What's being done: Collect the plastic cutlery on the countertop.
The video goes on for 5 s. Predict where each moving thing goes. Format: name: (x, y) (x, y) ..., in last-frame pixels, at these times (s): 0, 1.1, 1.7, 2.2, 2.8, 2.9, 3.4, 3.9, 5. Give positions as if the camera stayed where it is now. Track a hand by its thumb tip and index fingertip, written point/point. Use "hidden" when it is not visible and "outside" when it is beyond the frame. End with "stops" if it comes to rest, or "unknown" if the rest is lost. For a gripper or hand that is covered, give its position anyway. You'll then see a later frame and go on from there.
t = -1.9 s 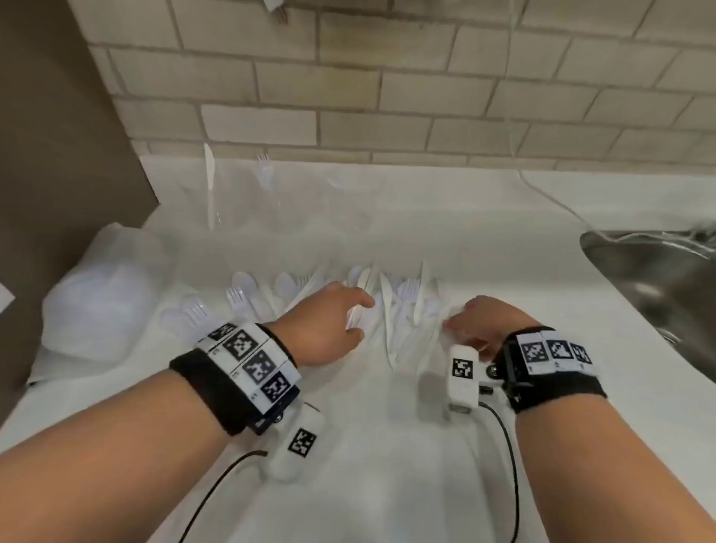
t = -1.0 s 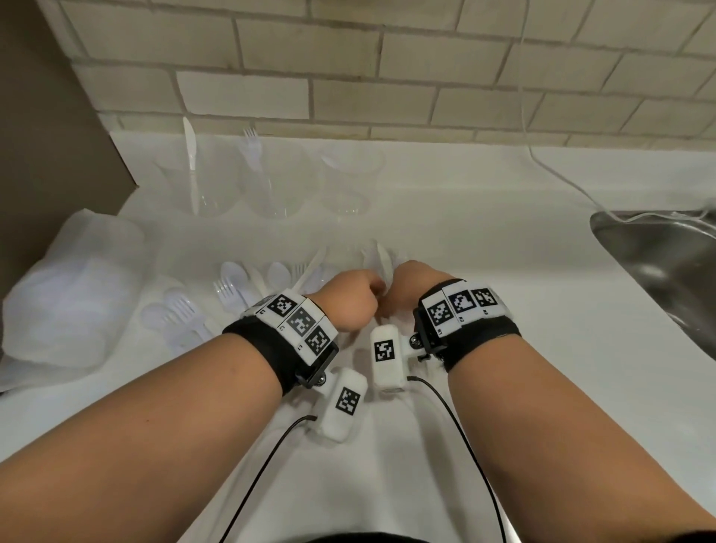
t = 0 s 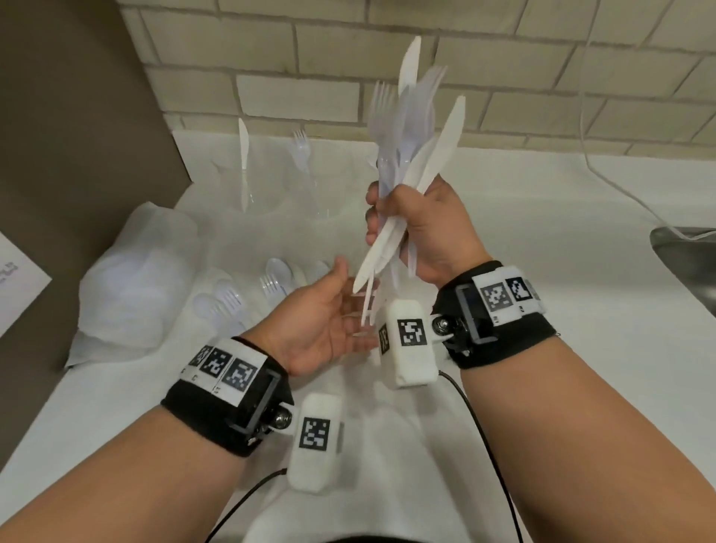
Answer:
white plastic knives: (416, 179) (315, 195) (307, 211) (273, 236) (237, 238) (237, 234) (247, 206) (255, 238) (278, 213)
white plastic forks: (387, 146) (299, 173) (293, 192) hidden hidden hidden hidden hidden hidden
white plastic spoons: hidden (278, 205) (268, 201) (242, 223) (226, 221) (223, 220) (209, 218) (225, 227) (236, 234)
left hand: (349, 257)/(385, 287) (284, 247)/(316, 243) (274, 244)/(306, 238) (293, 236)/(230, 156) (240, 205)/(207, 168) (242, 204)/(208, 165) (301, 238)/(311, 241) (276, 232)/(289, 245) (286, 245)/(291, 229)
right hand: (380, 206)/(377, 178) (262, 229)/(282, 202) (253, 244)/(262, 214) (259, 303)/(250, 265) (252, 317)/(244, 287) (240, 308)/(249, 302) (247, 297)/(248, 297) (252, 199)/(260, 218) (254, 228)/(265, 232)

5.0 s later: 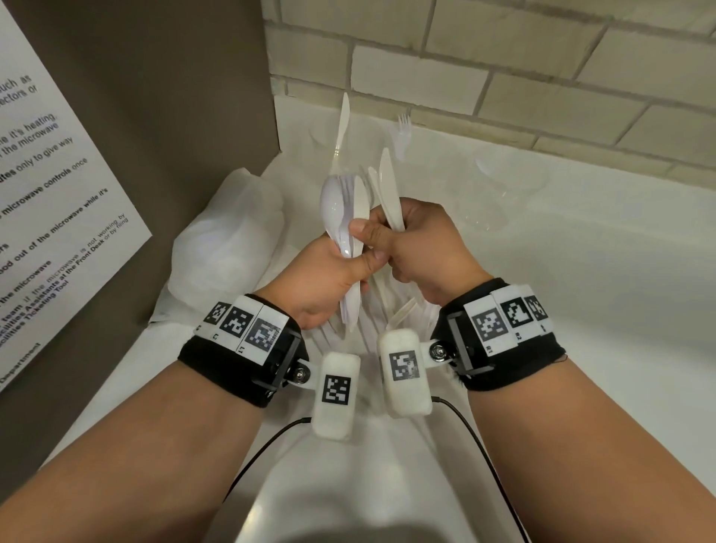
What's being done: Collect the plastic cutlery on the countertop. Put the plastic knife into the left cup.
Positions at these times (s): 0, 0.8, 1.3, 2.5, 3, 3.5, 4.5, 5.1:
white plastic knives: (392, 213) (406, 209) (414, 198) (431, 193) (415, 206) (414, 206) (463, 69) (366, 59)
white plastic forks: hidden (361, 250) (377, 248) (352, 259) (352, 250) (332, 261) (306, 259) (294, 217)
white plastic spoons: (337, 224) hidden hidden (372, 232) (327, 242) (354, 244) (314, 236) hidden
left hand: (386, 246)/(395, 230) (397, 264)/(406, 286) (409, 275)/(407, 261) (378, 288)/(385, 280) (378, 285)/(383, 266) (380, 261)/(383, 274) (335, 238)/(360, 256) (325, 231)/(316, 241)
right hand: (358, 222)/(367, 228) (360, 232)/(364, 182) (350, 228)/(379, 203) (422, 160)/(417, 181) (377, 214)/(371, 201) (378, 220)/(380, 220) (446, 51)/(431, 59) (342, 56)/(337, 61)

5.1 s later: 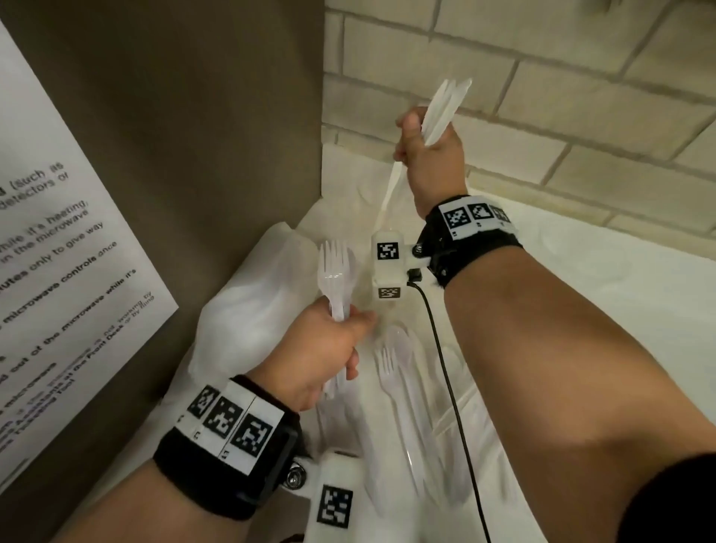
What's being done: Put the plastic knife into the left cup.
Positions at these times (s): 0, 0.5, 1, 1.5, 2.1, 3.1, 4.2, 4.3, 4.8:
white plastic knives: (434, 125) (388, 199) stops
white plastic forks: (336, 291) (342, 295) (367, 301) (443, 322) (472, 303) (471, 298) (473, 289) (483, 285) (475, 289)
white plastic spoons: hidden hidden (396, 293) (409, 319) (412, 313) (400, 304) (388, 298) (389, 302) (406, 297)
left hand: (370, 310)/(358, 320) (379, 313)/(367, 323) (422, 319)/(425, 324) (434, 322)/(459, 348) (423, 324)/(443, 335) (459, 370)/(432, 305) (396, 299)/(400, 316) (399, 305)/(400, 322) (421, 314)/(405, 318)
right hand: (407, 120)/(402, 126) (402, 147)/(437, 133) (438, 239)/(428, 229) (458, 283)/(440, 294) (503, 262)/(483, 253) (478, 254)/(471, 261) (442, 273)/(440, 271) (459, 264)/(456, 258) (413, 281)/(424, 288)

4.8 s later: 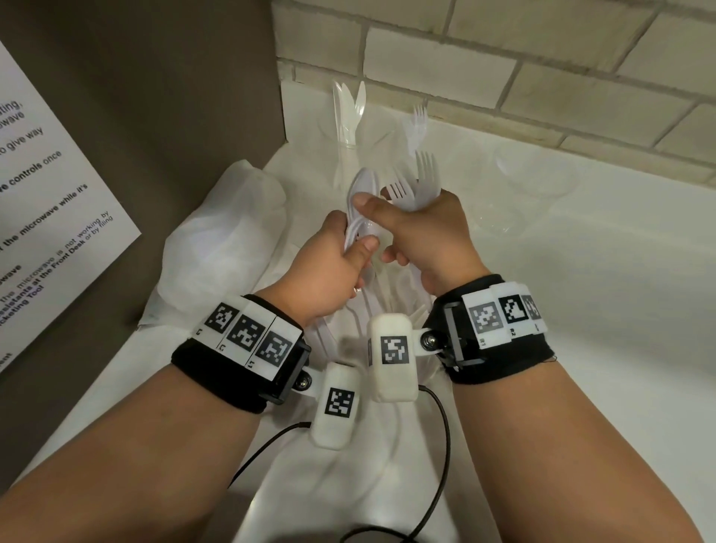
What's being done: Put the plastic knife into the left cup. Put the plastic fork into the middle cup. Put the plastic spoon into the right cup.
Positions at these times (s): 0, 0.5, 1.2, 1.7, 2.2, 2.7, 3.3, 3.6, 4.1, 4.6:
white plastic forks: (417, 196) (413, 196) (421, 200) (497, 76) (417, 151) stops
white plastic spoons: (358, 213) (352, 230) (334, 216) (350, 231) (354, 228) (372, 223) (419, 278) (566, 158) (536, 181) (518, 180)
left hand: (373, 228)/(361, 236) (360, 220)/(368, 228) (345, 220)/(352, 223) (355, 236)/(367, 242) (360, 234)/(368, 240) (377, 232)/(391, 234) (441, 282)/(442, 303) (374, 244)/(383, 246) (382, 279)/(390, 282) (362, 278)/(376, 277)
right hand: (360, 193)/(374, 204) (376, 196)/(379, 202) (410, 186)/(402, 181) (478, 66)/(484, 47) (438, 96)/(456, 93) (403, 164)/(399, 164) (418, 232)/(411, 232) (601, 126)/(602, 112) (566, 129)/(553, 114) (502, 221)/(510, 219)

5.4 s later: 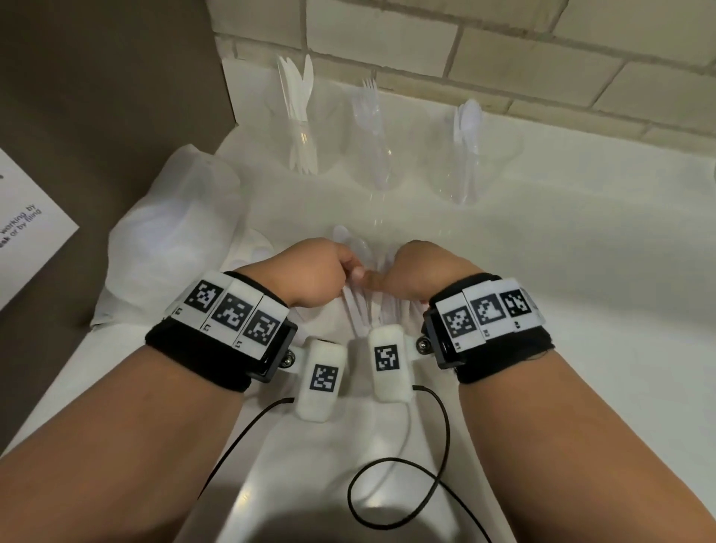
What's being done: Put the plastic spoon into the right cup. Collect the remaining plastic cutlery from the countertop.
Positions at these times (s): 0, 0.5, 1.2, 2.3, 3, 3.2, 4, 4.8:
bunch of plastic forks and spoons: (364, 286) (354, 275) (341, 257) (368, 159) (306, 201) (291, 199) (291, 193) (288, 215)
white plastic knives: hidden hidden (345, 263) (364, 183) (321, 193) (300, 185) (262, 168) (285, 160)
left hand: (333, 274)/(363, 271) (326, 270)/(357, 262) (301, 250)/(323, 214) (313, 212)/(354, 206) (348, 227)/(290, 117) (333, 211)/(282, 131) (340, 225)/(344, 219) (327, 212)/(327, 222)
right hand: (350, 269)/(401, 290) (355, 300)/(381, 265) (363, 287)/(369, 266) (301, 208)/(309, 186) (281, 269)/(285, 258) (277, 265)/(282, 235) (283, 270)/(285, 269) (293, 161)/(309, 155)

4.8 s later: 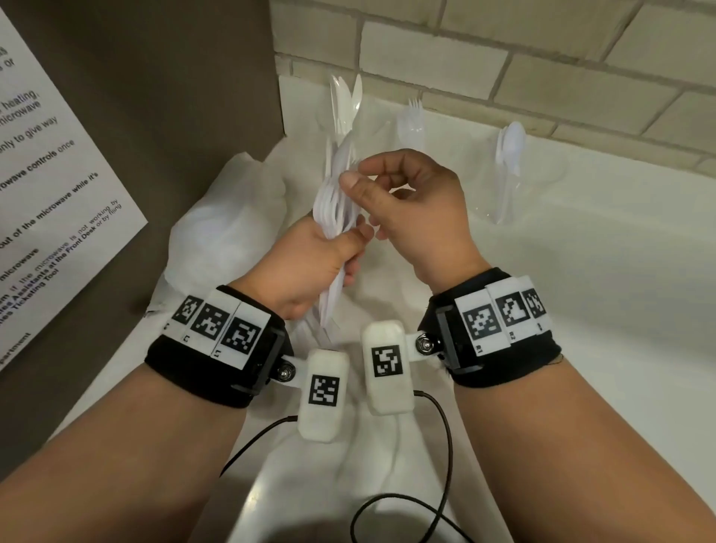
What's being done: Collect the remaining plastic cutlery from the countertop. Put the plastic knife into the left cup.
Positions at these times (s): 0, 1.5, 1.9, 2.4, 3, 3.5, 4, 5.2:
bunch of plastic forks and spoons: (333, 224) (354, 251) (355, 253) (359, 256) (357, 262) (348, 248) (343, 244) (263, 218)
white plastic knives: (340, 174) (405, 173) (401, 176) (407, 174) (527, 114) (426, 187) (442, 172) (370, 45)
left hand: (370, 224)/(370, 233) (387, 260)/(383, 241) (387, 261)/(386, 234) (386, 265)/(383, 244) (378, 269)/(380, 259) (382, 264)/(390, 265) (373, 241)/(394, 235) (290, 205)/(292, 218)
right hand: (345, 174)/(359, 170) (375, 190)/(370, 183) (372, 209)/(367, 185) (402, 160)/(383, 179) (569, 75)/(519, 90) (395, 198)/(376, 189) (413, 164)/(390, 161) (340, 47)/(348, 49)

